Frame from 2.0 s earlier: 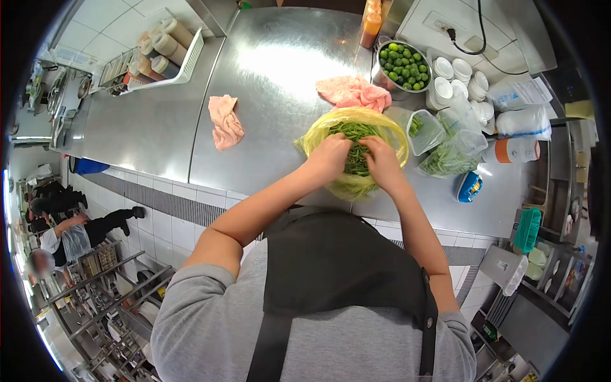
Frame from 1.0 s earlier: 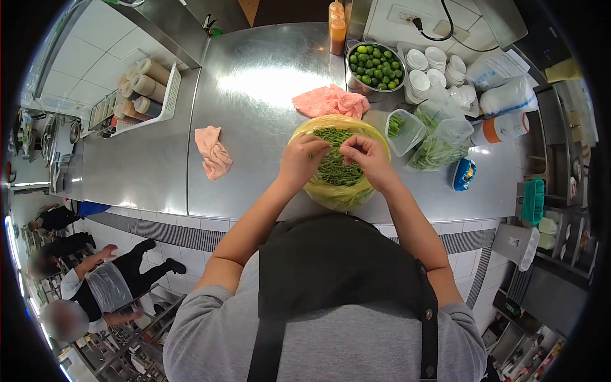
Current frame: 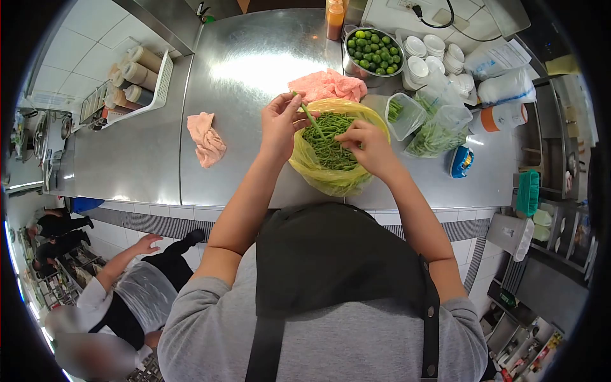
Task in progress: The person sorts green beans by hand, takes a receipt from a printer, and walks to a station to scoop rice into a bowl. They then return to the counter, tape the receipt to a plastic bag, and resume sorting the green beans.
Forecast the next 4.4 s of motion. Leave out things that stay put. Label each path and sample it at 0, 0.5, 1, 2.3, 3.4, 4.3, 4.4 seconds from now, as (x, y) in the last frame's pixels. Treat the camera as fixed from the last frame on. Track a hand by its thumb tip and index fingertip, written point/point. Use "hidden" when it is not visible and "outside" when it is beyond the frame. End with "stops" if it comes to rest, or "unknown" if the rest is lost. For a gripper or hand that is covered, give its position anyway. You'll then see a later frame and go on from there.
bunch of green beans: (311, 118) (312, 129) (325, 128) (333, 113) (307, 121) (279, 109) (278, 106)
left hand: (297, 97)/(302, 96) (318, 134)/(316, 125) (333, 136)/(332, 127) (345, 126)/(346, 120) (328, 127)/(327, 122) (302, 95)/(302, 93) (298, 92)/(300, 90)
right hand: (346, 147)/(340, 143) (332, 133)/(331, 129) (351, 135)/(350, 128) (518, 304)/(522, 295) (339, 100)/(333, 103) (313, 126)/(315, 130) (315, 118)/(315, 121)

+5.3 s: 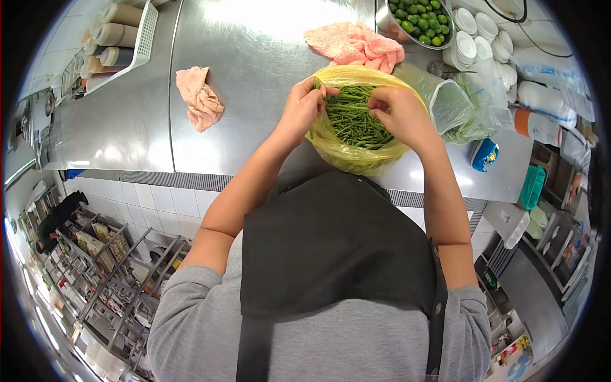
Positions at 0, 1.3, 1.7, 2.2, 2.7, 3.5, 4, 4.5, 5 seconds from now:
bunch of green beans: (318, 91) (315, 112) (287, 90) (284, 97) (302, 103) (326, 108) (291, 94) (303, 93) (279, 90)
left hand: (323, 95)/(329, 92) (353, 119)/(347, 118) (331, 79)/(327, 77) (281, 68)/(288, 64) (330, 98)/(320, 91) (359, 107)/(359, 106) (300, 59)/(308, 62) (315, 62)/(320, 65) (269, 54)/(284, 55)
right hand: (376, 108)/(377, 106) (358, 101)/(373, 109) (361, 122)/(354, 129) (365, 105)/(364, 99) (365, 111)/(368, 106) (369, 97)/(370, 96) (357, 121)/(352, 115) (345, 137)/(348, 136) (355, 104)/(363, 106)

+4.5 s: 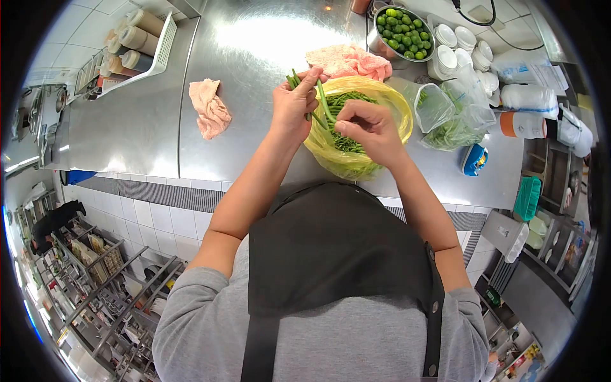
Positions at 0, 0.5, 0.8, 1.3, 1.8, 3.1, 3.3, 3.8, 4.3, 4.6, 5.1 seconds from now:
bunch of green beans: (304, 95) (285, 88) (304, 99) (329, 115) (285, 91) (303, 109) (309, 101) (342, 103) (290, 82) (286, 79) (299, 82)
left hand: (314, 69)/(318, 72) (279, 59)/(290, 61) (313, 85)/(317, 93) (357, 115)/(357, 109) (284, 58)/(291, 56) (293, 80)/(305, 86) (331, 94)/(331, 95) (359, 109)/(357, 101) (318, 67)/(317, 67) (308, 58)/(307, 57) (337, 74)/(333, 72)
right hand: (339, 127)/(342, 127) (349, 112)/(356, 114) (355, 114)/(357, 111) (368, 117)/(368, 114) (339, 123)/(342, 114) (346, 104)/(347, 101) (349, 102)/(348, 100) (370, 104)/(374, 102) (363, 117)/(363, 122) (348, 115)/(352, 109) (366, 101)/(367, 106)

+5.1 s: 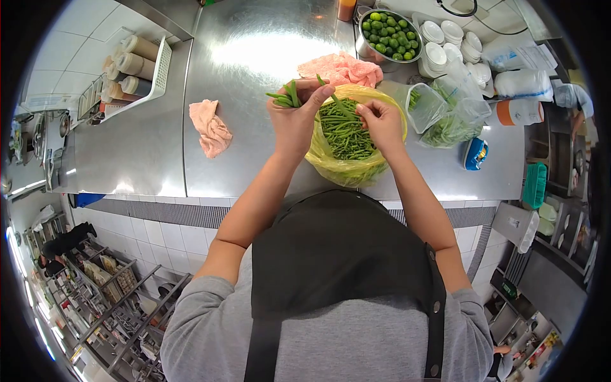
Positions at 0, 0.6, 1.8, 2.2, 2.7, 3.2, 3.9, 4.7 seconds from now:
bunch of green beans: (288, 98) (311, 110) (325, 111) (326, 117) (314, 117) (293, 78) (284, 76) (306, 102)
left hand: (324, 87)/(320, 85) (324, 95)/(326, 112) (341, 117)/(336, 114) (336, 122)/(333, 118) (328, 117)/(324, 123) (321, 67)/(324, 67) (311, 55)/(314, 56) (311, 78)/(321, 77)
right hand: (358, 108)/(359, 113) (344, 119)/(338, 116) (355, 106)/(357, 102) (348, 115)/(350, 113) (342, 114)/(342, 111) (344, 118)/(340, 116) (335, 103)/(334, 100) (352, 126)/(351, 123)

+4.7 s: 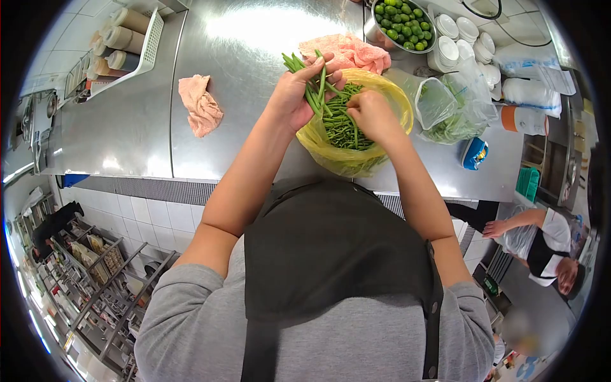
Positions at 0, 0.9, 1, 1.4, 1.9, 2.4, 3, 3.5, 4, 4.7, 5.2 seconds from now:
bunch of green beans: (309, 84) (330, 91) (333, 93) (308, 105) (337, 135) (339, 107) (302, 90) (295, 113) (327, 104) (319, 87) (297, 88)
left hand: (317, 58)/(328, 58) (363, 91)/(360, 94) (367, 90)/(363, 92) (333, 86)/(326, 86) (365, 120)/(356, 121) (368, 97)/(361, 97) (335, 78)/(324, 76) (300, 86)/(301, 91) (355, 109)/(351, 104) (351, 81)/(349, 80) (309, 63)/(308, 63)
right hand: (355, 113)/(354, 110) (367, 68)/(368, 63) (389, 55)/(391, 50) (483, 60)/(485, 51) (406, 111)/(414, 104) (389, 117)/(387, 110) (354, 121)/(356, 118) (343, 114)/(340, 112) (372, 89)/(367, 90) (367, 109)/(360, 101) (402, 83)/(398, 80)

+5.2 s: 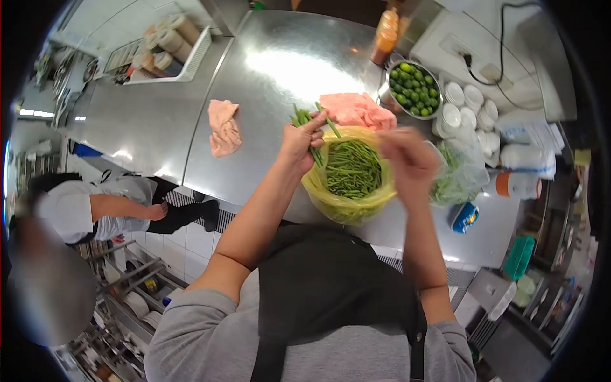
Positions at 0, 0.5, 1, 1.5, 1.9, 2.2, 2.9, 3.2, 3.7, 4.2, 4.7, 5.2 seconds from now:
bunch of green beans: (308, 134) (282, 160) (274, 160) (303, 197) (193, 126) (218, 125) (308, 161) (313, 145) (337, 155) (196, 228) (227, 256) (257, 256)
left hand: (323, 115)/(322, 115) (285, 139)/(292, 139) (272, 131)/(279, 133) (317, 189)/(317, 194) (211, 121)/(208, 126) (229, 126)/(222, 128) (318, 169)/(315, 165) (323, 154)/(321, 147) (345, 162)/(347, 154) (250, 213)/(252, 203) (235, 361)/(205, 348) (228, 357)/(211, 351)

